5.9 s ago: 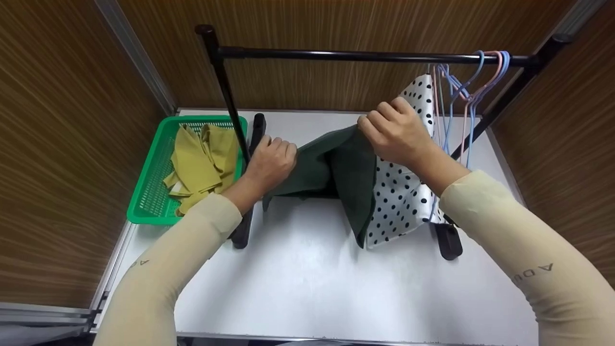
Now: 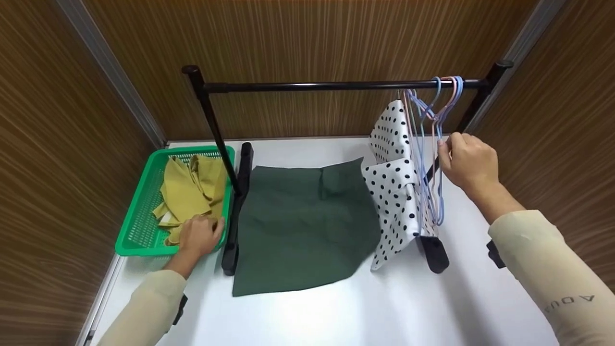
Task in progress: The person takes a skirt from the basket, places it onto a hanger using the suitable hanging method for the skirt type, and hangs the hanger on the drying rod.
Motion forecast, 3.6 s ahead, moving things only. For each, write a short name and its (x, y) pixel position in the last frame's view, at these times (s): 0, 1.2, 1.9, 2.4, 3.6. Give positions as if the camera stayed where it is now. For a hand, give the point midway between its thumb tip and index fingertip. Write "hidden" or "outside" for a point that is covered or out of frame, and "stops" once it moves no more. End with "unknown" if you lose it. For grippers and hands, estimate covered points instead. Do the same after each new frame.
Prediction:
pink hanger: (434, 154) (440, 156) (423, 167) (374, 190) (398, 152)
right hand: (450, 146) (450, 156) (427, 160) (363, 195) (411, 148)

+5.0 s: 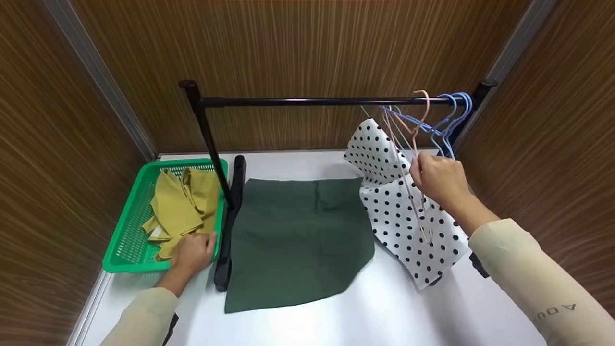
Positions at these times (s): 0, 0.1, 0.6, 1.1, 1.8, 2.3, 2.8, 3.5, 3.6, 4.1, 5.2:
dark green skirt: (298, 241) (298, 241) (298, 241) (298, 241) (298, 241) (298, 241) (298, 241) (299, 241) (298, 241) (297, 240) (293, 227)
pink hanger: (411, 167) (411, 167) (395, 172) (377, 190) (384, 208) (384, 211) (385, 209) (372, 218) (370, 220) (372, 213) (375, 213)
left hand: (216, 240) (216, 240) (216, 240) (216, 241) (217, 237) (246, 226) (308, 241) (343, 277) (343, 275) (340, 270) (341, 219)
right hand: (424, 164) (423, 163) (410, 168) (394, 191) (398, 206) (399, 210) (400, 207) (385, 217) (385, 217) (380, 207) (384, 204)

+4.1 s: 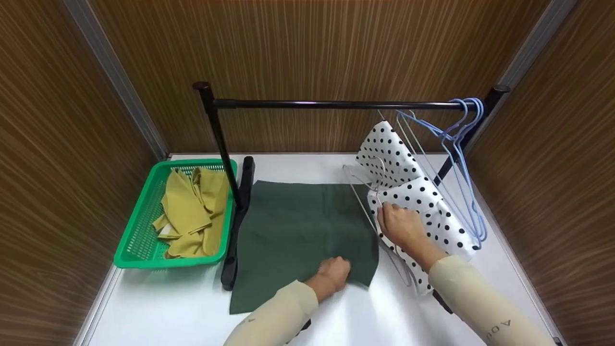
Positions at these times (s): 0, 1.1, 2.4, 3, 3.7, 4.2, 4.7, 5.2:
dark green skirt: (304, 242) (301, 228) (287, 216) (287, 221) (294, 221) (298, 226) (299, 230) (292, 226)
pink hanger: (381, 217) (383, 217) (384, 213) (378, 210) (370, 211) (361, 217) (351, 219) (381, 210)
left hand: (347, 273) (349, 222) (294, 181) (328, 211) (342, 222) (353, 242) (356, 255) (318, 213)
right hand: (389, 211) (392, 208) (396, 202) (384, 200) (373, 206) (361, 209) (353, 208) (386, 198)

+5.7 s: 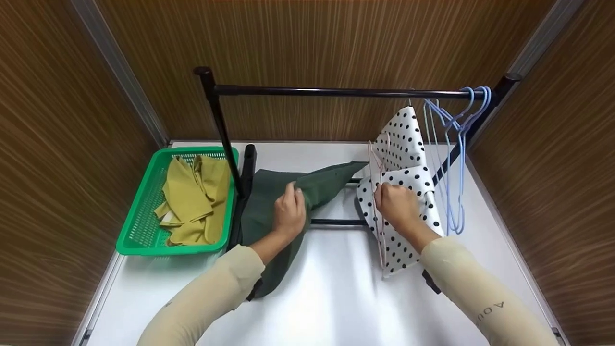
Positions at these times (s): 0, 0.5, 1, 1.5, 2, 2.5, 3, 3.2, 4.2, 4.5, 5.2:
dark green skirt: (286, 210) (288, 213) (292, 215) (300, 220) (304, 226) (307, 230) stops
pink hanger: (379, 202) (374, 202) (372, 205) (362, 211) (358, 218) (355, 229) (349, 234) (347, 233) (337, 232) stops
left hand: (303, 185) (312, 195) (335, 212) (361, 233) (370, 256) (342, 207) (352, 205) (353, 210) (340, 211) (334, 212) (336, 219)
right hand: (388, 190) (382, 191) (374, 198) (364, 200) (360, 207) (359, 220) (355, 230) (364, 223) (371, 219) (372, 220) unknown

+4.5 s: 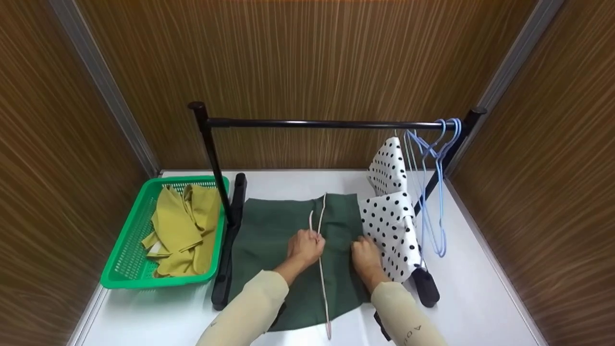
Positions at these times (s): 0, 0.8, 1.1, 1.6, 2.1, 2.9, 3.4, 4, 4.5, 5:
pink hanger: (321, 259) (323, 261) (322, 261) (323, 262) (323, 262) (324, 263) (321, 263) (321, 264) (315, 261) (305, 256)
left hand: (323, 239) (325, 245) (326, 241) (327, 242) (327, 243) (328, 246) (325, 248) (326, 249) (319, 242) (310, 237)

